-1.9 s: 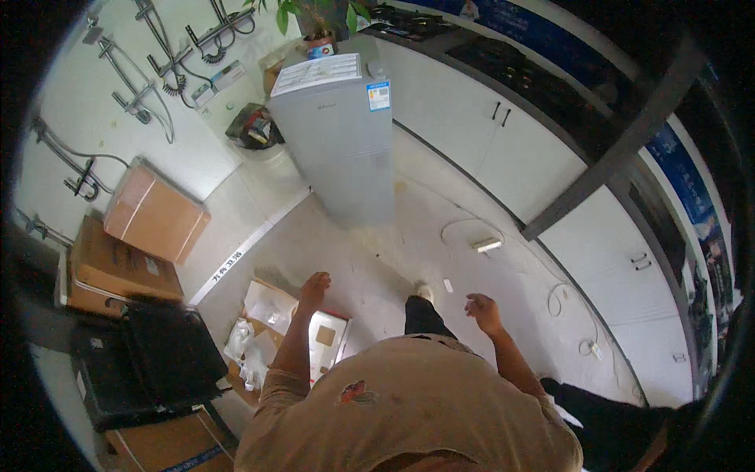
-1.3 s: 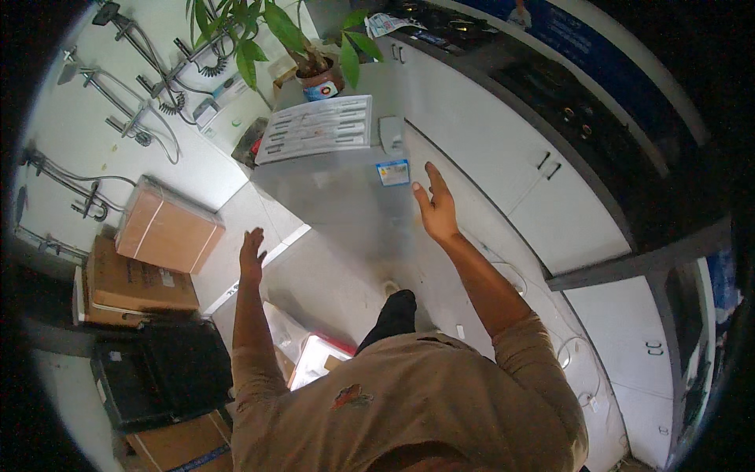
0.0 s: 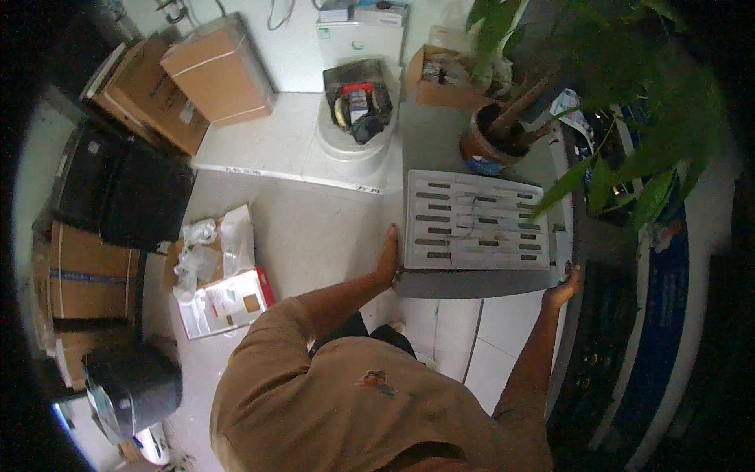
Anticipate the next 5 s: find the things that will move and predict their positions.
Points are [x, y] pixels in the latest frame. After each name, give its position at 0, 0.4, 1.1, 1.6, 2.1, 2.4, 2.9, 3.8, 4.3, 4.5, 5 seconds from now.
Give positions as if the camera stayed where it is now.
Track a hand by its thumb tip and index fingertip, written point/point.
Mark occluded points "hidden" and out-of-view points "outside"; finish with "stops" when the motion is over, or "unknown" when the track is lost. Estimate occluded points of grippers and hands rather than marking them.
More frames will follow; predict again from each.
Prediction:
small gray refrigerator: [474, 218] [461, 229] [460, 248] [467, 265] [478, 274] [468, 273] [475, 278] [478, 275] [477, 288] stops
left hand: [391, 227]/[412, 226] [395, 214]/[415, 224] [406, 235]/[413, 237] [428, 280]/[423, 274] [439, 267]/[436, 261] [445, 280]/[438, 275] [454, 298]/[446, 294] [461, 305]/[462, 296] [453, 308]/[457, 297] [416, 309]/[428, 300] [340, 269]/[341, 265]
right hand: [579, 269]/[571, 259] [556, 316]/[552, 306] [558, 330]/[560, 326] [583, 322]/[579, 315] [554, 369]/[558, 364] [557, 360]/[560, 363] [561, 319]/[569, 318] [562, 336]/[570, 335] [563, 377]/[569, 378] [560, 365]/[565, 364] [558, 374]/[557, 368]

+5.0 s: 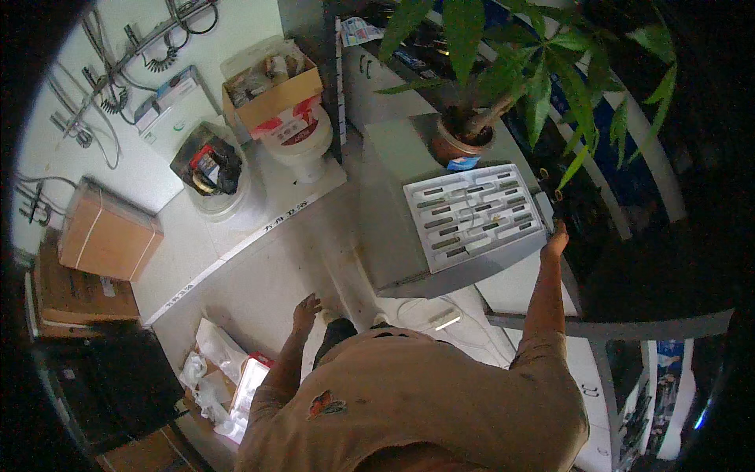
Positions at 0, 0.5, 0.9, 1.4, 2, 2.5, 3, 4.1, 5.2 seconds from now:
small gray refrigerator: [436, 212] [442, 208] [446, 206] [415, 206] stops
left hand: [313, 297]/[314, 293] [301, 325]/[302, 322] [308, 349]/[310, 348] [300, 365]/[303, 363] [311, 417]/[315, 413] [357, 428]/[362, 423] [365, 421]/[368, 416] [383, 428]/[386, 423] [307, 426]/[303, 425]
right hand: [559, 220]/[555, 216] [560, 215]/[553, 211] [560, 222]/[553, 218] [466, 293]/[464, 290] [385, 313]/[386, 308] [317, 277]/[323, 276] [287, 301]/[294, 299] [282, 398]/[285, 394] [312, 290]/[315, 288]

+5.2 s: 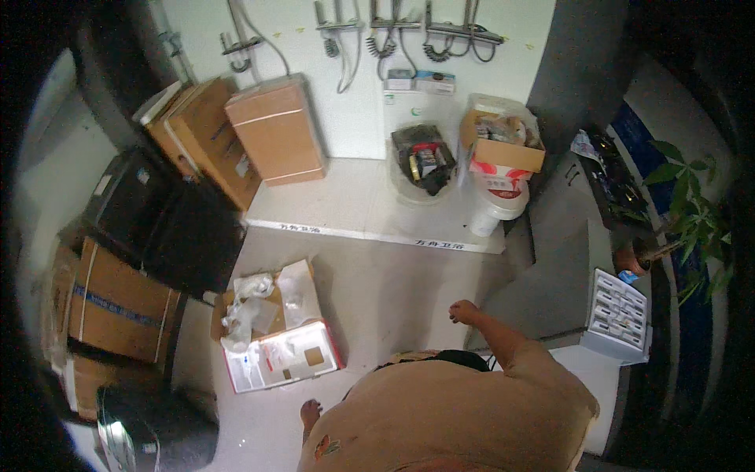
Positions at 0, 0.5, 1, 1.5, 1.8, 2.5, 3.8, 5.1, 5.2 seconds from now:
left hand: [320, 405]/[316, 402] [325, 330]/[325, 328] [323, 208]/[324, 208] [354, 153]/[356, 155] [355, 136]/[356, 140] [354, 121]/[355, 125] [367, 107]/[371, 108] [370, 105]/[372, 108] [356, 107]/[359, 111]
right hand: [448, 312]/[448, 313] [472, 283]/[469, 286] [458, 185]/[455, 188] [465, 93]/[468, 95] [473, 56]/[475, 56] [469, 58]/[479, 53] [472, 72]/[480, 71] [481, 72]/[490, 72] [466, 77]/[474, 75]

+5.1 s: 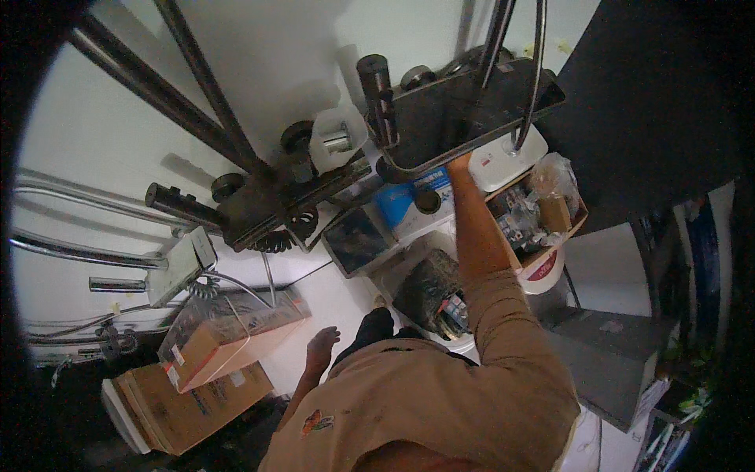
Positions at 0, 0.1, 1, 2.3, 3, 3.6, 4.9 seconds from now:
left hand: [332, 336]/[337, 330] [321, 352]/[325, 348] [322, 346]/[325, 341] [324, 343]/[329, 337] [328, 343]/[330, 336] [332, 343]/[333, 336] [381, 176]/[373, 163]
right hand: [438, 132]/[451, 119] [409, 146]/[415, 127] [417, 140]/[432, 118] [435, 138]/[449, 123] [447, 129]/[450, 113] [442, 126]/[449, 109] [437, 132]/[434, 123]

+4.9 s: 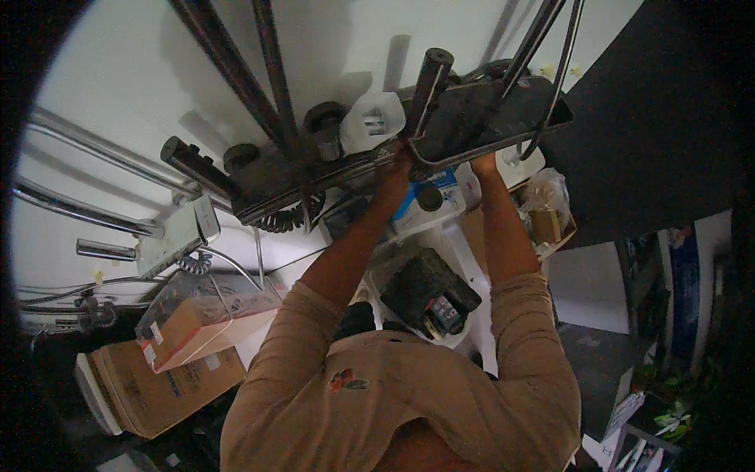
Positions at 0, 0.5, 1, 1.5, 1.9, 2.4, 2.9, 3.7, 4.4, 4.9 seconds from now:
dark handheld sprayer with coiled hose: [429, 92] [429, 92] [409, 94] [411, 99] [388, 240] [386, 202] [376, 224] [417, 256] [472, 337] [467, 339]
small metal part in white wrapping: [373, 123] [373, 123] [373, 123] [373, 123] [373, 123] hidden hidden hidden hidden [391, 335]
left hand: [398, 165]/[393, 152] [422, 136]/[402, 82] [431, 88]/[404, 75] [440, 94]/[415, 78] [405, 249]/[394, 221] [402, 214]/[384, 180] [385, 228]/[379, 199] [440, 268]/[431, 233] [388, 331]/[389, 322] [390, 335]/[391, 332]
right hand: [458, 133]/[455, 123] [458, 128]/[466, 113] [457, 126]/[458, 113] [454, 124]/[455, 113] [451, 125]/[457, 113] [461, 127]/[468, 113] [483, 149]/[473, 153] [411, 302]/[415, 270] [453, 351]/[461, 336] [448, 357]/[453, 345]

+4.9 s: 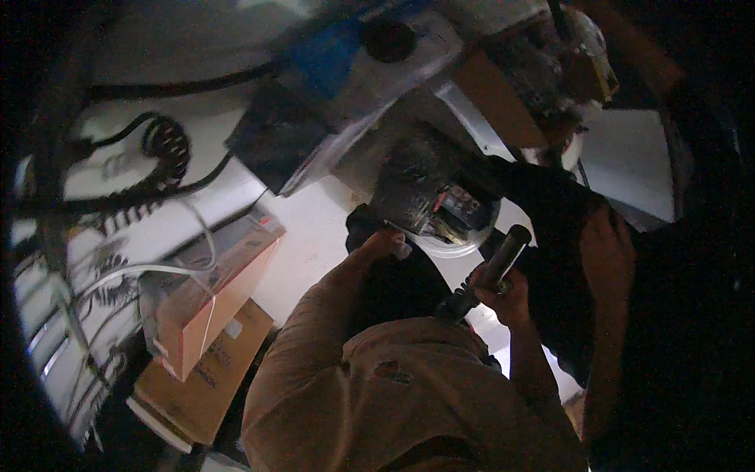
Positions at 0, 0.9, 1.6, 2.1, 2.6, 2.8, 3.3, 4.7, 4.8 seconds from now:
dark handheld sprayer with coiled hose: [500, 262] [460, 254] [413, 308] [447, 403] [465, 400] [460, 403] [418, 437] stops
small metal part in white wrapping: [400, 247] [277, 133] [276, 148] stops
left hand: [399, 247]/[399, 241] [274, 154]/[264, 141] [350, 344]/[352, 322] [385, 402]/[387, 390] [433, 386]/[437, 372] [431, 391]/[432, 381] [403, 430]/[416, 427] [422, 426]/[436, 422] [431, 461]/[448, 459]
right hand: [475, 295]/[480, 275] [436, 295]/[451, 263] [376, 325]/[384, 302] [411, 405]/[415, 390] [440, 405]/[446, 400] [433, 414]/[441, 410] [403, 444]/[414, 444] stops

